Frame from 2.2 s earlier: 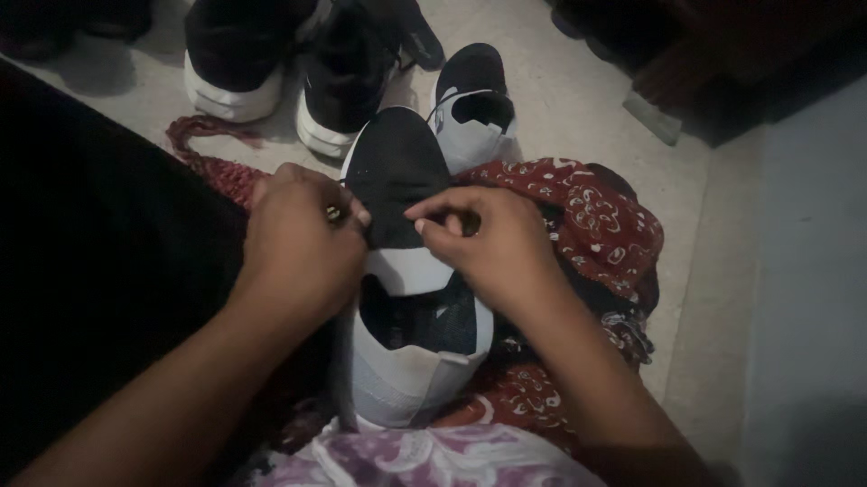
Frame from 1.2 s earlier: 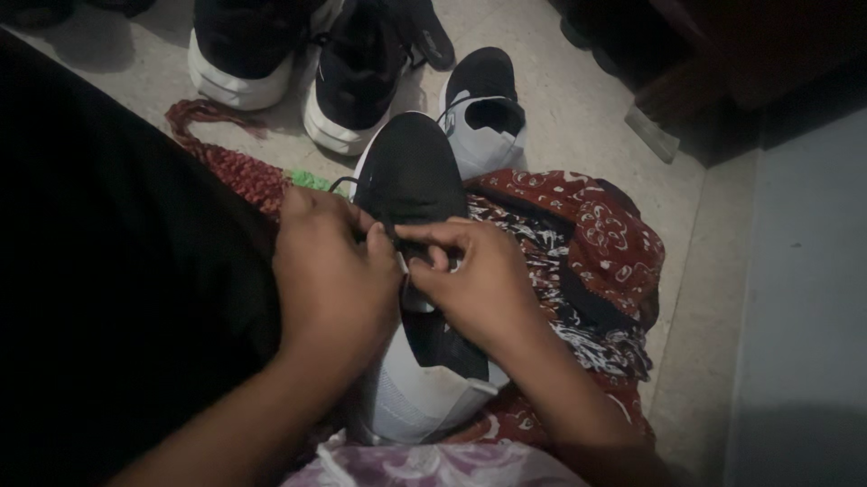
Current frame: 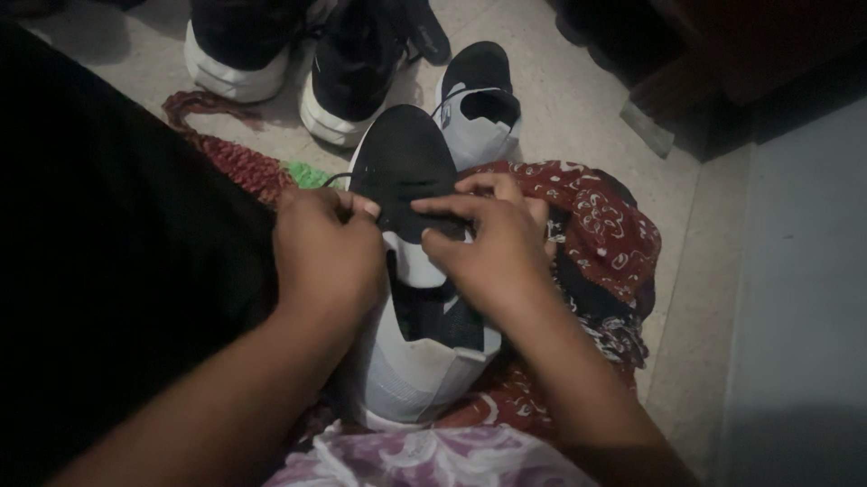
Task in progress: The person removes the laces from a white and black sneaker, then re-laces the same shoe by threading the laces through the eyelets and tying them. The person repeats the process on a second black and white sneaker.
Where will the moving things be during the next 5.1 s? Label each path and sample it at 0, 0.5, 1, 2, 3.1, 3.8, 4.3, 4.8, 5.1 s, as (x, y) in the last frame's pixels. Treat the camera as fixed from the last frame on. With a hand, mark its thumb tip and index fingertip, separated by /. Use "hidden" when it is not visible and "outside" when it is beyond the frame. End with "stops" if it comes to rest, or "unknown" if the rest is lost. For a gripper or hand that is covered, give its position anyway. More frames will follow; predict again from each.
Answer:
white and black sneaker: (417, 275) (412, 274) (423, 265) (413, 263) (422, 263) (430, 258) (426, 259) stops
black shoelace: (383, 198) (382, 194) (377, 190) (390, 198) (405, 185) (523, 158) (440, 171) (482, 170) (576, 169)
left hand: (362, 210)/(367, 218) (367, 206)/(378, 209) (371, 208)/(360, 214) (382, 203)/(374, 205) (384, 184)/(375, 191) (424, 217)/(358, 144) (426, 215)/(372, 148) (410, 218)/(357, 150) (404, 213)/(359, 147)
right hand: (430, 249)/(421, 207) (412, 255)/(402, 206) (405, 264)/(389, 220) (431, 271)/(401, 214) (420, 207)/(427, 195) (639, 171)/(647, 159) (464, 202)/(470, 167) (546, 174)/(553, 169) (702, 174)/(707, 174)

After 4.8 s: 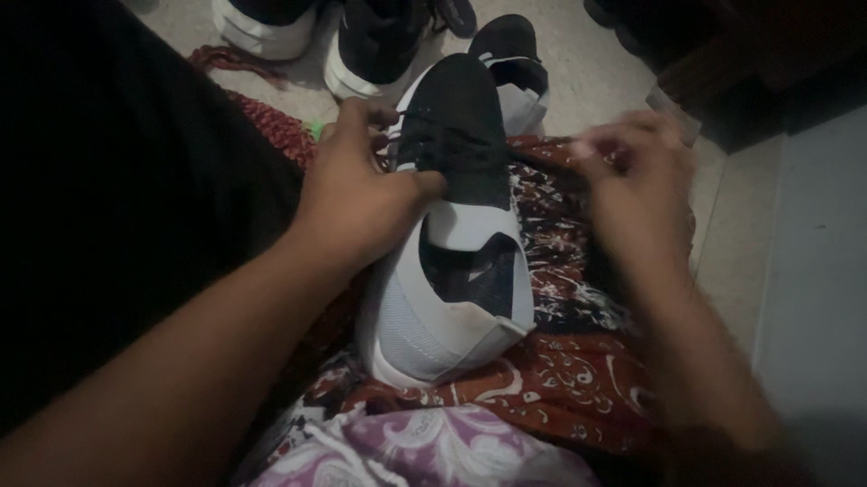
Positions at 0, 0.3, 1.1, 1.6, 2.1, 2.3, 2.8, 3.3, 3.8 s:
white and black sneaker: (447, 227) (449, 229) (467, 233) (467, 233) (467, 233) (467, 233) (467, 233) (467, 233) (449, 262)
black shoelace: (508, 146) (604, 151) (580, 113) (515, 106) (528, 113) (484, 127) (500, 132) (480, 157) (502, 183)
left hand: (435, 188)/(383, 117) (428, 183)/(386, 113) (572, 96)/(547, 27) (380, 56)/(372, 39) (502, 96)/(484, 113) (456, 68)/(436, 74) (495, 100)/(472, 111) (473, 103)/(455, 117) (491, 185)/(499, 163)
right hand: (576, 152)/(582, 148) (738, 159)/(744, 159) (629, 119)/(614, 111) (592, 124)/(572, 173) (556, 122)/(536, 166) (562, 132)/(541, 177) (505, 169)/(501, 135) (493, 185)/(492, 179) (509, 199)/(500, 195)

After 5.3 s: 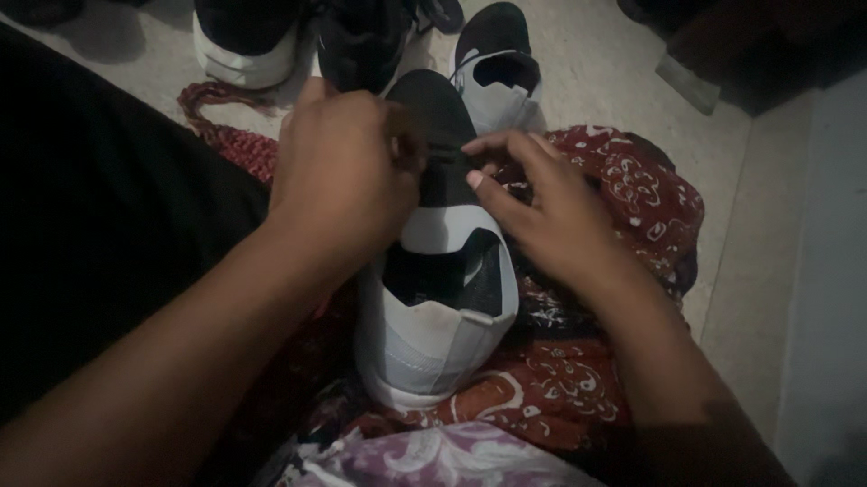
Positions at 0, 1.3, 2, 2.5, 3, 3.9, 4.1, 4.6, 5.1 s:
black shoelace: (442, 154) (451, 168) (453, 165) (464, 171) (455, 164) (469, 161) (464, 159) (461, 157) (468, 164)
left hand: (406, 160)/(411, 152) (413, 172)/(417, 172) (438, 156)/(433, 161) (449, 163)/(449, 169) (441, 153)/(447, 166) (456, 158)/(457, 158) (446, 158)/(451, 156) (446, 155)/(442, 159) (449, 160)/(445, 163)
right hand: (473, 180)/(471, 155) (475, 188)/(478, 173) (473, 180)/(471, 164) (476, 184)/(480, 162) (467, 179)/(478, 162) (475, 179)/(480, 152) (474, 175)/(478, 164) (472, 163)/(471, 161) (480, 159)/(475, 164)

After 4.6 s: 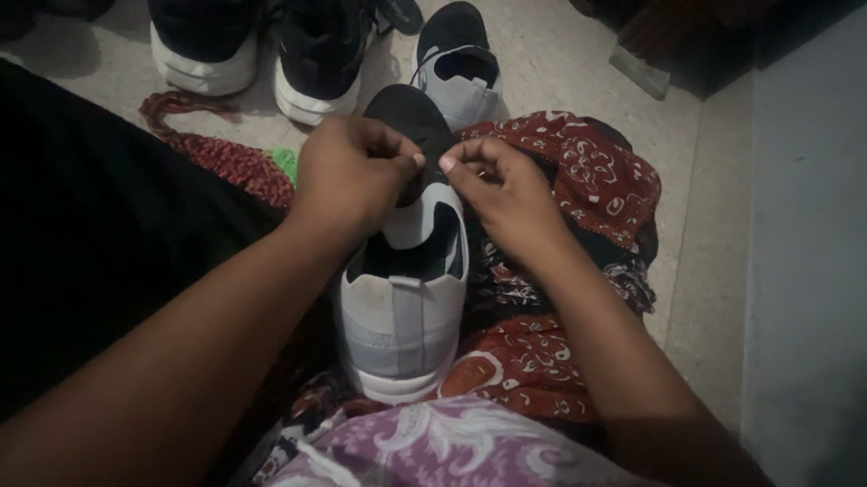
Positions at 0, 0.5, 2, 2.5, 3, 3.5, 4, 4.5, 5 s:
black shoelace: (432, 160) (439, 166) (434, 162) (545, 121) (451, 166) (444, 174) (434, 168) (489, 138) (480, 147)
right hand: (443, 165)/(444, 163) (450, 161)/(447, 166) (446, 169)/(454, 160) (620, 87)/(626, 96) (472, 170)/(472, 160) (462, 175)/(466, 168) (443, 170)/(455, 182) (550, 106)/(550, 126) (532, 118)/(537, 122)

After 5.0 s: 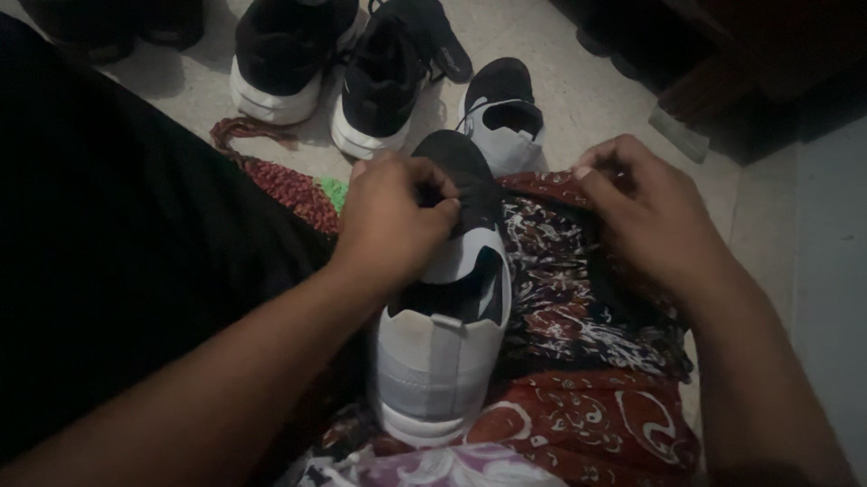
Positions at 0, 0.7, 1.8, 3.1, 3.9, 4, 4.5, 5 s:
white and black sneaker: (442, 287) (447, 286) (455, 274) (447, 275) (456, 300) stops
black shoelace: (522, 189) (491, 201) (467, 192) (615, 174) (557, 143) (560, 151) (552, 133) (519, 191)
left hand: (451, 205)/(443, 201) (432, 208)/(434, 191) (394, 163)/(387, 172) (400, 177)/(405, 162) (545, 216)/(523, 173) (551, 210)/(542, 177) (530, 202)/(527, 198) (496, 199)/(505, 185)
right hand: (576, 168)/(579, 171) (539, 190)/(542, 225) (648, 194)/(651, 232) (747, 150)/(729, 189) (694, 40)/(721, 81) (691, 33)/(711, 72) (658, 76)/(645, 67) (554, 179)/(612, 107)

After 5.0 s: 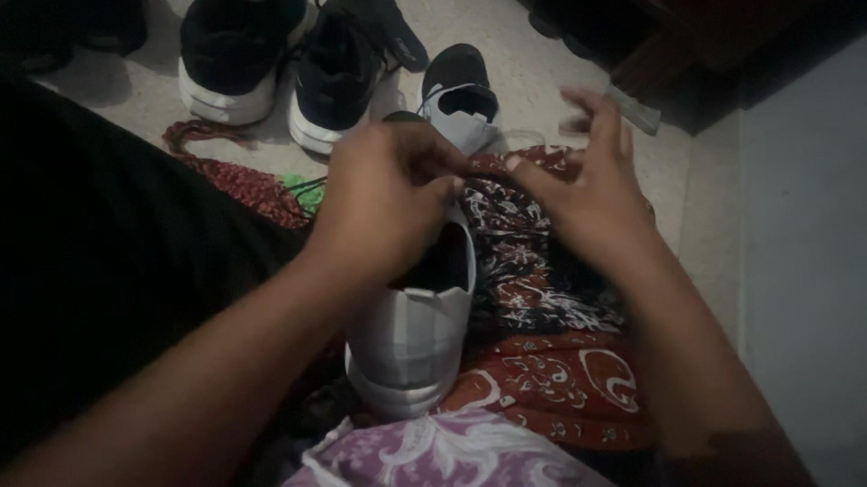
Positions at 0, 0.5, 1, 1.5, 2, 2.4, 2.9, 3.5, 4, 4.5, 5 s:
white and black sneaker: (412, 281) (412, 281) (404, 265) (403, 249) (416, 271) (423, 267) (418, 265) (416, 261) (409, 266) (404, 245) (403, 258)
black shoelace: (477, 173) (480, 171) (443, 181) (452, 171) (447, 170) (455, 185) (448, 181) (446, 189) (428, 181) (422, 171) (421, 187)
left hand: (454, 182)/(462, 168) (467, 175)/(464, 157) (403, 245)/(427, 173) (416, 190)/(394, 154) (512, 197)/(499, 205) (464, 145)/(495, 165) (461, 196)/(490, 192) (476, 215)/(486, 223) (468, 193)/(470, 213) (455, 189)/(455, 203) (415, 211)/(405, 182)
right hand: (512, 160)/(564, 85) (485, 170)/(485, 157) (450, 187)/(452, 176) (464, 174)/(469, 172) (468, 188)/(458, 168) (468, 192)/(476, 184) (471, 194)/(471, 178) (461, 198)/(470, 184) (442, 191)/(455, 185) (443, 197)/(440, 188) (430, 196)/(428, 192)

